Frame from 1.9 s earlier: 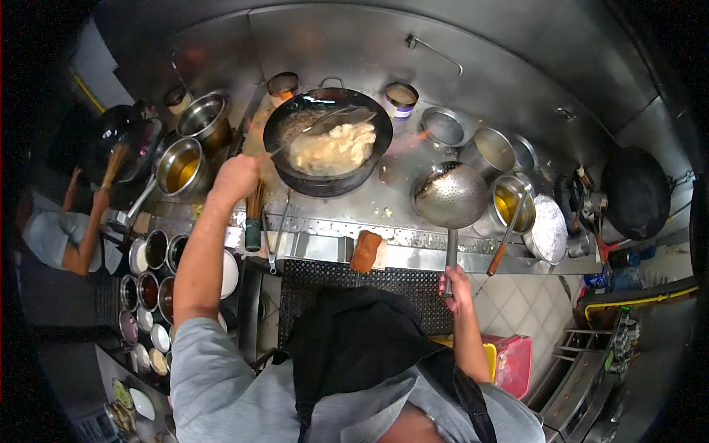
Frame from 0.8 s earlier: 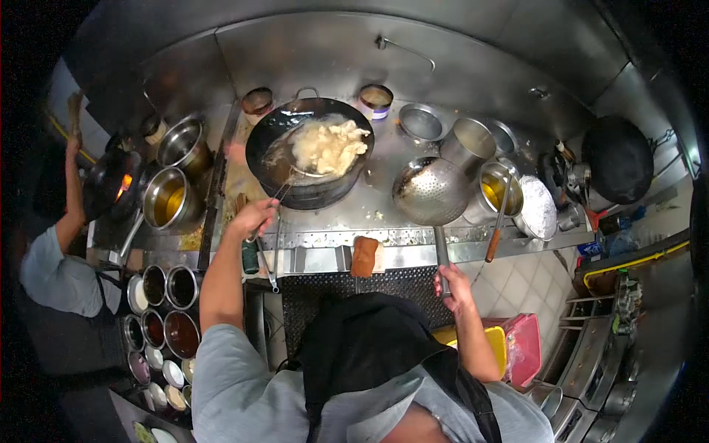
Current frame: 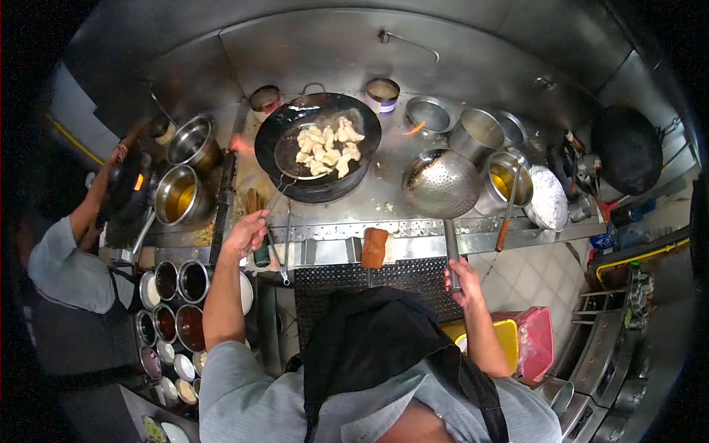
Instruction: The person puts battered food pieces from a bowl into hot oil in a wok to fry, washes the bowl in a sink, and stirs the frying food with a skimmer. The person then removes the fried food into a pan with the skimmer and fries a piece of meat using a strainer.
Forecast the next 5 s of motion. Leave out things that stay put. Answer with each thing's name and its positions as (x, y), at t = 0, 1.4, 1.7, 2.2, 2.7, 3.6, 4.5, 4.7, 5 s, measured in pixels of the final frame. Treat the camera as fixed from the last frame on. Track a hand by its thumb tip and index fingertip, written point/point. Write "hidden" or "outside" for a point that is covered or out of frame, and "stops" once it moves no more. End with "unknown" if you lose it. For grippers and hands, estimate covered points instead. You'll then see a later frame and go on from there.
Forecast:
wire mesh skimmer: (305, 152) (401, 122) (284, 120) (322, 134) (336, 139) (457, 157) (288, 135) (303, 150) (326, 145)
pale battered food pieces: (329, 147) (446, 179) (438, 185) (434, 186) (430, 176) (444, 184) stops
left hand: (264, 221)/(269, 213) (350, 228)/(349, 209) (265, 207)/(263, 191) (297, 194)/(297, 188) (290, 206)/(294, 197) (390, 228)/(394, 213) (237, 187)/(241, 179) (241, 200)/(246, 192) (267, 205)/(273, 197)
right hand: (452, 261)/(452, 262) (461, 243)/(459, 243) (452, 247)/(452, 248) (446, 248)/(447, 250) (447, 248)/(447, 247) (454, 245)/(453, 243) (459, 256)/(456, 259) (462, 258)/(457, 260) (450, 257)/(443, 260)

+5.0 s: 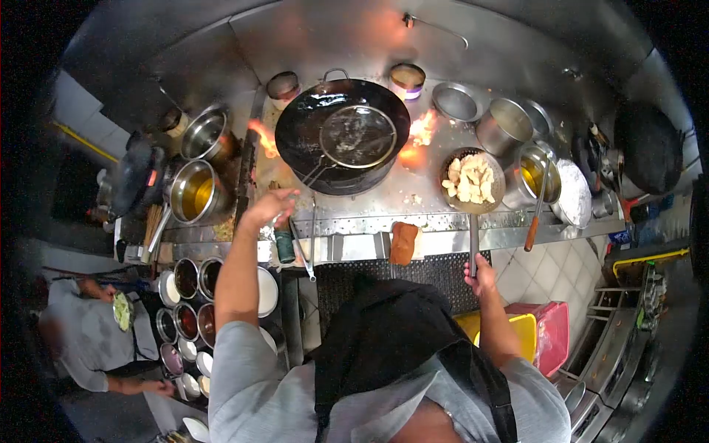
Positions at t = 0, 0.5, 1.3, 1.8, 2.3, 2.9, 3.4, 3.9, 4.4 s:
wire mesh skimmer: (354, 138) (297, 67) (326, 89) (393, 98) (377, 120) (354, 149) (384, 155) (446, 178) (444, 194)
small white square dish: hidden hidden outside outside outside outside (379, 397) (451, 194) (465, 170)
sliced piece of pork belly: hidden hidden hidden outside outside outside (385, 398) (430, 185) (458, 204)
left hand: (293, 203)/(298, 194) (262, 146)/(266, 128) (363, 182)/(359, 174) (430, 271)/(422, 262) outside outside (384, 416)/(377, 407) (405, 193)/(395, 191) (411, 158)/(401, 158)
right hand: (479, 254)/(472, 257) (471, 256)/(470, 257) (406, 195)/(388, 201) (434, 171)/(432, 177) (434, 194)/(425, 195) (424, 234)/(418, 238) (472, 242)/(465, 246) (514, 264)/(508, 269) (518, 274)/(511, 278)

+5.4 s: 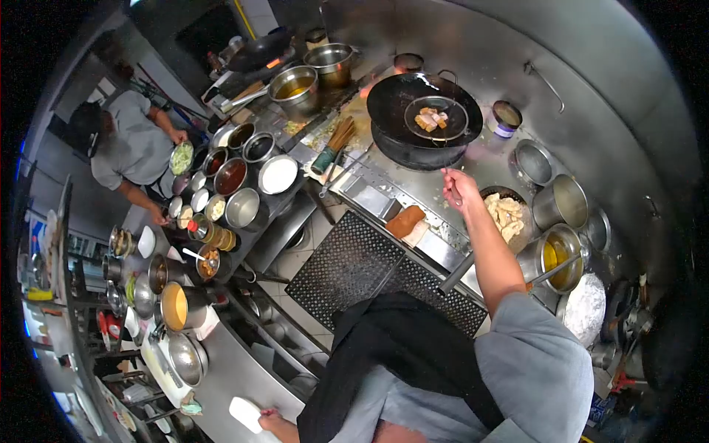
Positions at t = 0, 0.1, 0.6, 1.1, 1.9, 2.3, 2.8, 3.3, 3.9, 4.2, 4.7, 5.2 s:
wire mesh skimmer: (435, 121) (432, 121) (429, 118) (421, 114) (420, 115) (420, 115) (428, 117) stops
sliced piece of pork belly: (431, 119) (428, 119) (422, 115) (414, 111) (416, 110) (416, 110) (423, 113) stops
left hand: (265, 410)/(269, 411) (268, 415)/(271, 416) (281, 373)/(279, 370) (252, 284)/(254, 280) (277, 255)/(282, 255) (352, 218)/(357, 220) (424, 166)/(426, 164) (420, 161)/(422, 160) (376, 247)/(375, 247) (283, 302)/(286, 301) (281, 266)/(285, 269) (283, 273)/(286, 275)
right hand: (449, 170)/(444, 171) (444, 164)/(439, 165) (434, 168)/(432, 170) (428, 171)/(430, 168) (378, 379)/(378, 382) (421, 344)/(419, 343) (441, 368)/(439, 368) (455, 365)/(452, 363) (434, 363)/(431, 363) (418, 350)/(415, 349) (385, 345)/(385, 345) (375, 359)/(374, 359)

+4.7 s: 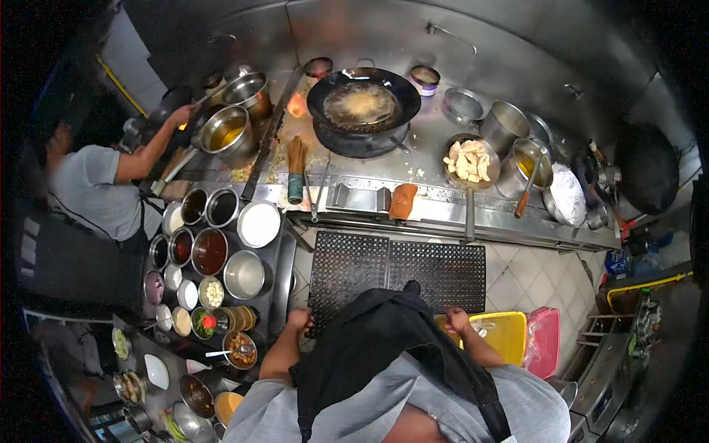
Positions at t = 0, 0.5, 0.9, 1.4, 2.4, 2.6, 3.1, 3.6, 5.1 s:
left hand: (308, 310)/(312, 311) (314, 314)/(318, 316) (314, 321)/(316, 322) (314, 321)/(317, 323) (321, 311)/(322, 312) (336, 280)/(337, 279) (405, 156)/(403, 158) (348, 143)/(352, 143) (303, 326)/(310, 327)
right hand: (446, 313)/(445, 313) (445, 330)/(444, 331) (450, 313)/(447, 315) (444, 318)/(443, 318) (456, 311)/(453, 312) (497, 289)/(492, 289) (527, 197)/(519, 197) (514, 237)/(507, 240) (431, 325)/(429, 327)

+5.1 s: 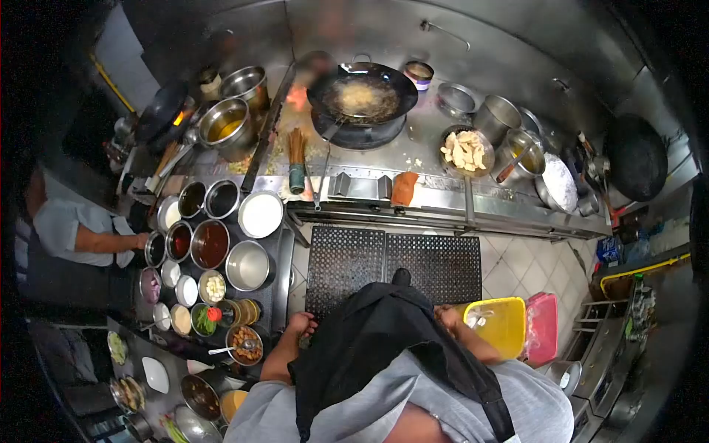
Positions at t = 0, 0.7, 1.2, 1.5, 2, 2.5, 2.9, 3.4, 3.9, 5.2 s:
metal ladle with wooden handle: (517, 161) (517, 161) (517, 161) (515, 162) (521, 135) (434, 109) (380, 109) (369, 102) (379, 101) (431, 113)
left hand: (307, 318)/(314, 319) (307, 313)/(312, 314) (317, 285)/(323, 287) (316, 184)/(316, 186) (336, 126)/(336, 129) (334, 142)/(328, 133) (344, 144)/(333, 136) (351, 147)/(347, 135) (341, 137)/(339, 132) (335, 134)/(336, 133)
right hand: (436, 310)/(434, 313) (463, 276)/(460, 277) (517, 208)/(506, 209) (506, 168)/(502, 171) (494, 173)/(495, 171) (438, 158)/(435, 152) (390, 145)/(386, 142) (373, 129)/(372, 131) (403, 134)/(405, 132) (444, 162)/(442, 152)

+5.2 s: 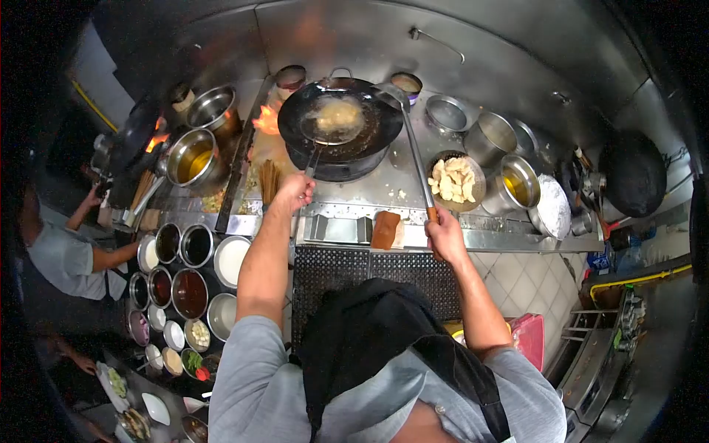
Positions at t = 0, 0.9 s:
metal ladle with wooden handle: (417, 153) (523, 201)
left hand: (307, 179)/(308, 177) (311, 346)/(313, 351)
right hand: (428, 222)/(426, 207) (507, 230)/(512, 230)

